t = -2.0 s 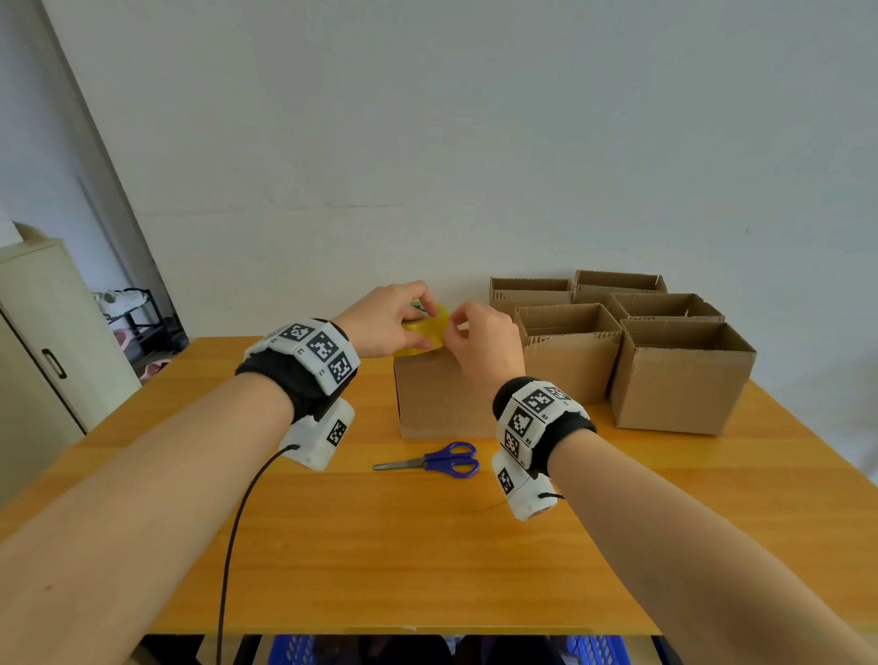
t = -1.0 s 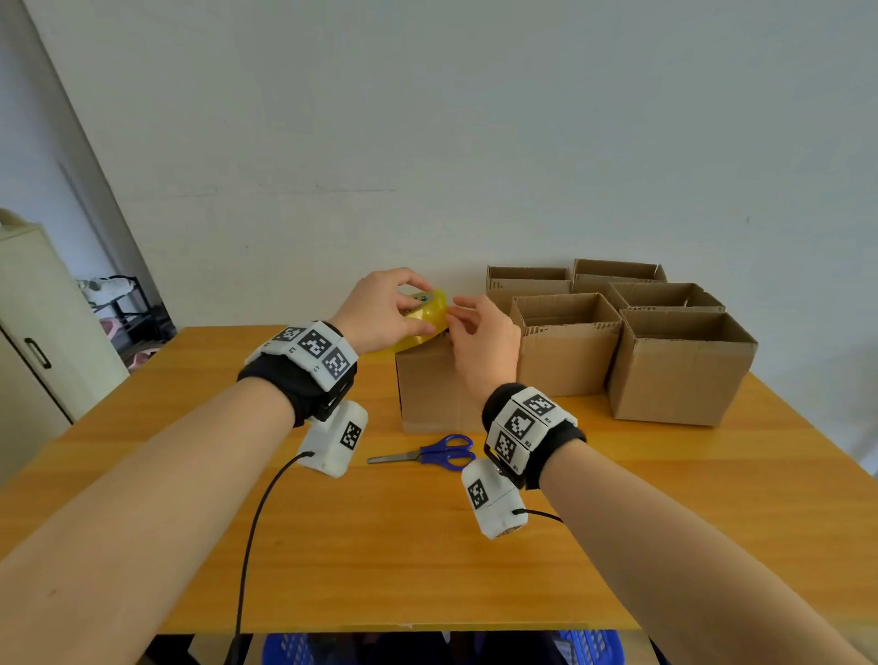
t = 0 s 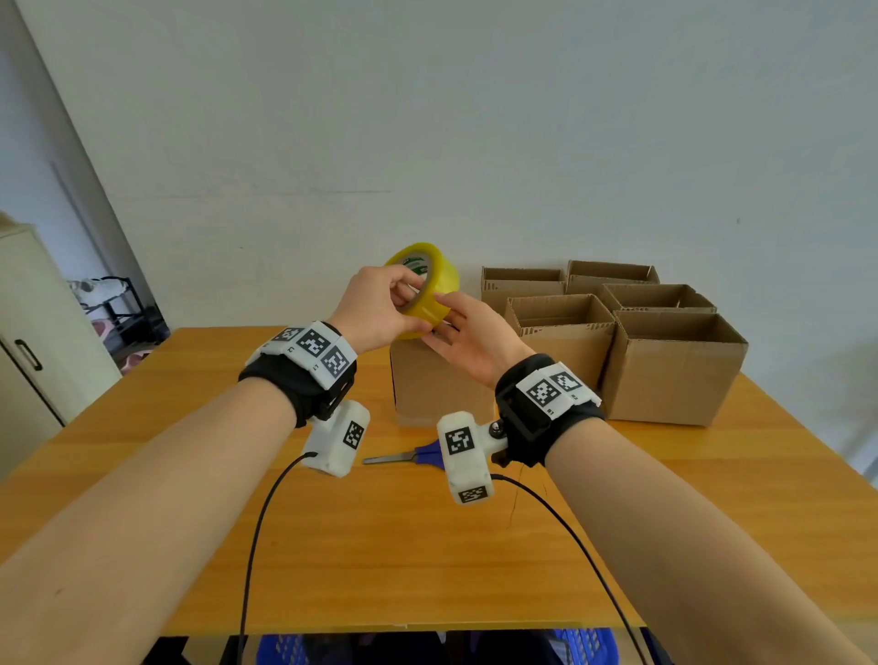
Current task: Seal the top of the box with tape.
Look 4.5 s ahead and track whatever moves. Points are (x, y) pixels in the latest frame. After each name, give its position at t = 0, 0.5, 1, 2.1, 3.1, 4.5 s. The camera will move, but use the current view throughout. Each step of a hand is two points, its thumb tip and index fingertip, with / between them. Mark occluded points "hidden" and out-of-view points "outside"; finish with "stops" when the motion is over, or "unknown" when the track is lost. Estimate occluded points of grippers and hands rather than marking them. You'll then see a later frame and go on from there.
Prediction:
yellow tape roll: (423, 284) (420, 282) (428, 285) (425, 299) (428, 311) (429, 315)
left hand: (431, 328)/(426, 286) (429, 332)/(422, 291) (438, 332)/(434, 293) (430, 324)/(429, 283) (434, 330)/(440, 292) (437, 328)/(445, 296)
right hand: (433, 299)/(424, 294) (427, 304)/(420, 297) (436, 300)/(422, 294) (450, 300)/(452, 280) (446, 303)/(448, 298) (442, 316)/(447, 311)

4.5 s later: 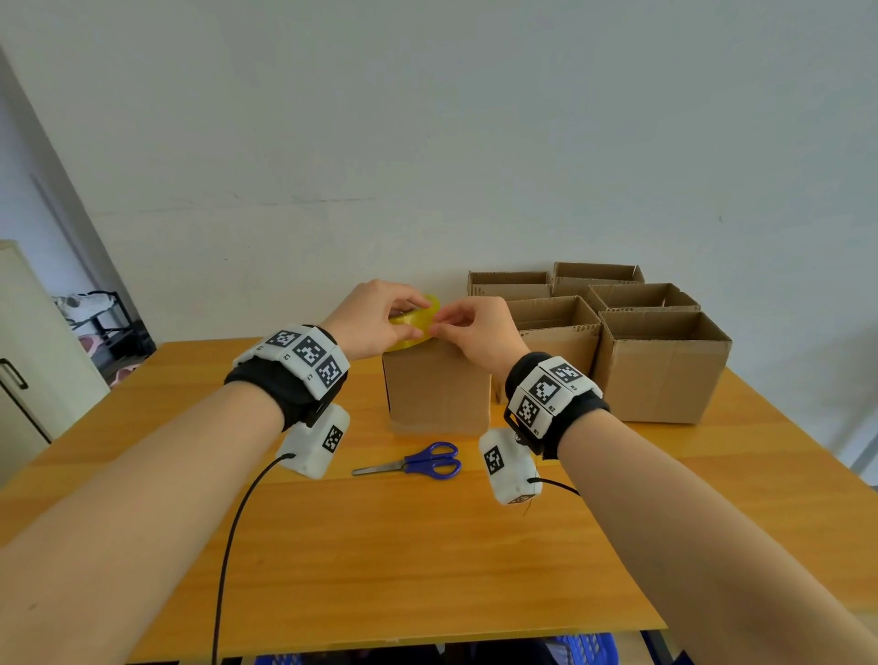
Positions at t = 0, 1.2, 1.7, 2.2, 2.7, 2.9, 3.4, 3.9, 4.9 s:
yellow tape roll: (414, 322) (404, 291) (410, 287) (403, 277) (398, 283) (400, 280) (430, 269) (424, 280) (420, 294)
left hand: (423, 335)/(431, 302) (368, 290)/(370, 255) (386, 281)/(381, 276) (376, 265)/(377, 271) (382, 289)/(379, 281) (377, 280)/(371, 274) (403, 253)/(398, 279) (398, 273)/(390, 282) (396, 280)/(396, 302)
right hand: (428, 323)/(433, 317) (443, 312)/(445, 312) (450, 309)/(450, 309) (455, 304)/(451, 304) (455, 304)/(450, 305) (454, 301)/(453, 305) (465, 312)/(459, 320) (474, 313)/(467, 315) (507, 340)/(507, 333)

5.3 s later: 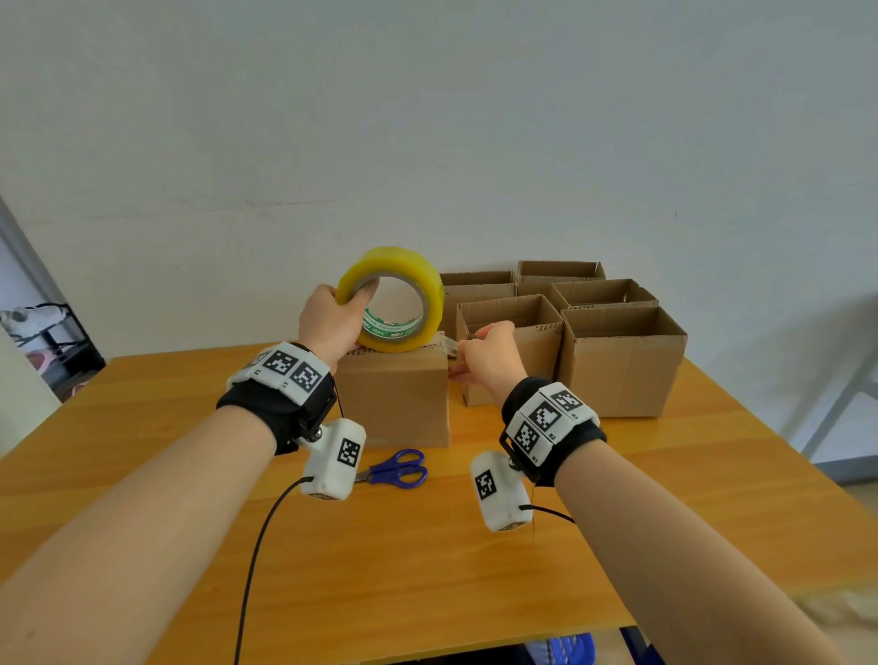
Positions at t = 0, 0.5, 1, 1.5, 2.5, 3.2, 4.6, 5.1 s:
yellow tape roll: (391, 299) (389, 300) (388, 301) (388, 300) (293, 322) (293, 330) (276, 360) (270, 381)
left hand: (374, 271)/(358, 300) (370, 299)/(353, 304) (372, 306)/(361, 313) (364, 286)/(353, 311) (255, 300)/(252, 294) (259, 311)/(253, 306) (241, 348)/(245, 331) (281, 340)/(286, 345)
right hand: (464, 350)/(474, 331) (452, 341)/(471, 338) (421, 357)/(434, 313) (397, 384)/(419, 329) (395, 384)/(415, 324) (385, 387)/(409, 311) (342, 382)/(346, 322) (329, 378)/(332, 334)

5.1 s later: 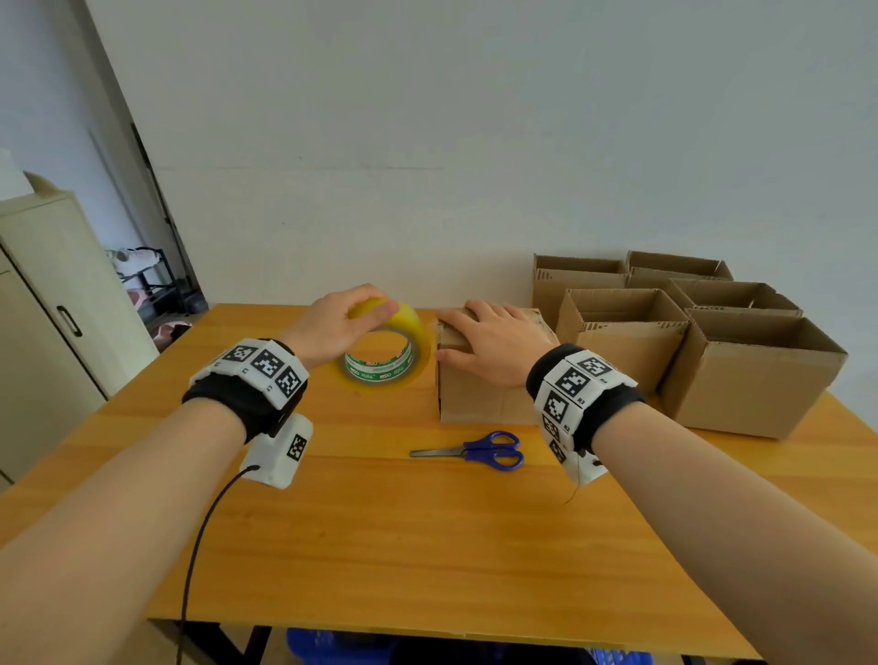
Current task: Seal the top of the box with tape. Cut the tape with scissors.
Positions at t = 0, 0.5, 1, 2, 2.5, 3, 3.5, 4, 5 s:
yellow tape roll: (383, 344) (368, 373) (379, 400) (372, 408) (368, 410) (369, 412) (367, 412) (366, 408) (344, 391)
small cardboard box: (492, 366) (492, 365) (483, 368) (468, 376) stops
blue-handled scissors: (473, 451) (473, 451) (473, 451) (486, 440) (475, 398) (457, 384) stops
left hand: (403, 305)/(397, 310) (402, 343)/(385, 333) (413, 355)/(416, 349) (400, 359)/(407, 350) (396, 363)/(405, 353) (396, 363)/(406, 353) (394, 366)/(403, 354) (409, 366)/(400, 358) (384, 381)/(382, 370)
right hand: (436, 350)/(438, 306) (442, 349)/(437, 308) (465, 341)/(462, 322) (505, 444)/(510, 452) (473, 391)/(483, 427) (451, 377)/(462, 408) (455, 378)/(464, 406) (456, 382)/(464, 403) (453, 395)/(464, 412)

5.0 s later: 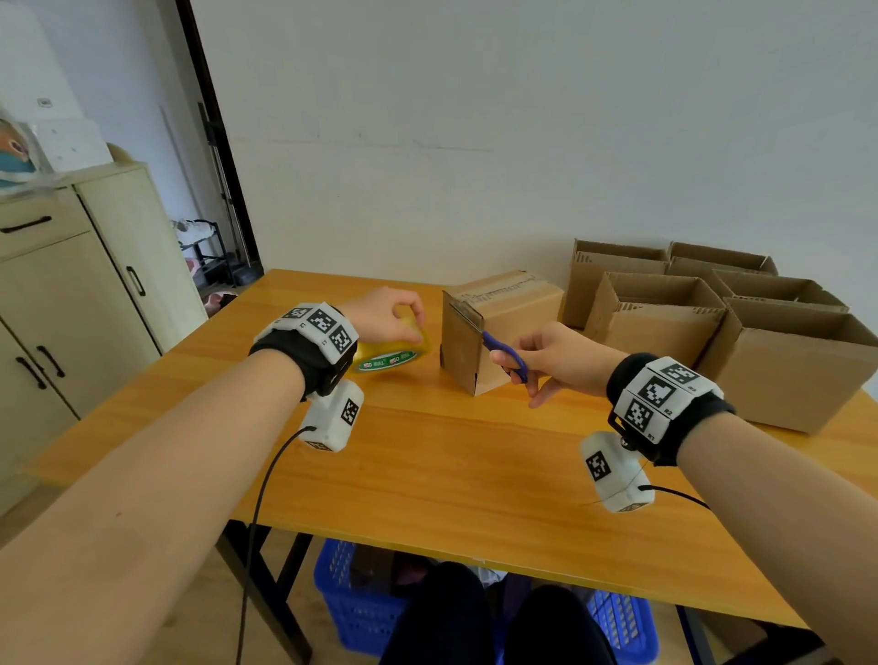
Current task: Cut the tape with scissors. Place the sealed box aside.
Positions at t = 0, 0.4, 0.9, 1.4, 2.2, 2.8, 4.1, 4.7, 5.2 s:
yellow tape roll: (391, 343) (387, 359) (405, 381) (408, 372) stops
blue-handled scissors: (492, 343) (490, 343) (492, 348) (489, 349) (490, 380) (497, 386) (488, 414) stops
left hand: (426, 341)/(424, 330) (426, 344)/(415, 341) (428, 391)/(440, 349) (431, 336)/(454, 278) (416, 298)/(468, 292) (481, 310)/(465, 300) (477, 292)/(480, 269) (474, 307)/(474, 275) (475, 292)/(457, 275)
right hand: (489, 354)/(499, 372) (485, 354)/(496, 372) (483, 357)/(498, 375) (474, 360)/(505, 380) (464, 380)/(499, 394) (513, 399)/(524, 386) (509, 288)/(501, 267) (499, 291)/(507, 271) (509, 291)/(528, 276)

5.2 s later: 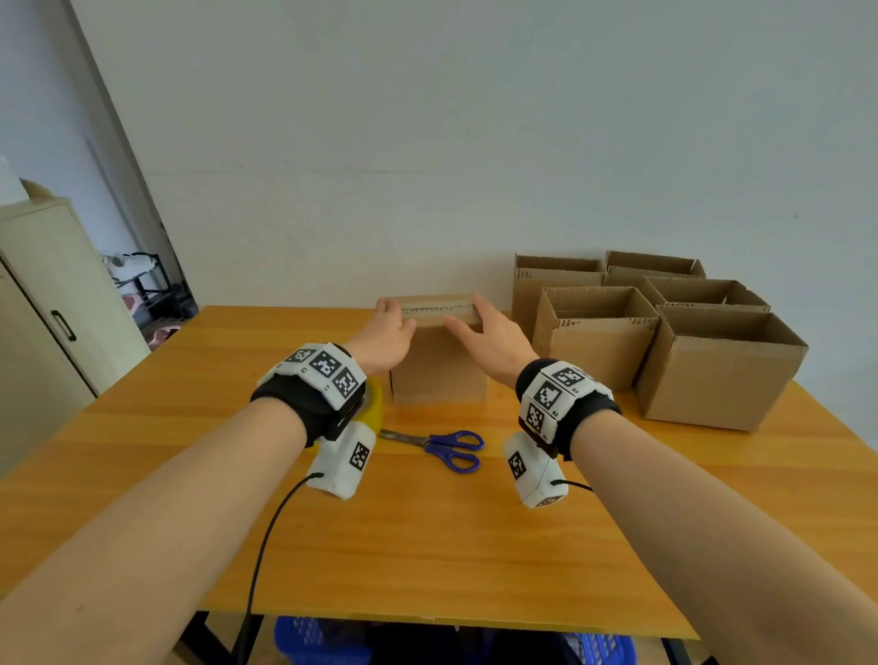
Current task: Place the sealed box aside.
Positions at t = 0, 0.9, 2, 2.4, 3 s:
small cardboard box: (438, 351) (439, 351) (433, 316) (434, 311) (443, 304)
left hand: (413, 320)/(395, 302) (404, 309)/(391, 313) (390, 296)/(397, 298) (384, 269)/(398, 282) (413, 283)/(400, 292)
right hand: (447, 317)/(468, 298) (479, 314)/(477, 337) (484, 345)/(485, 302) (469, 329)/(485, 297) (472, 322)/(488, 296)

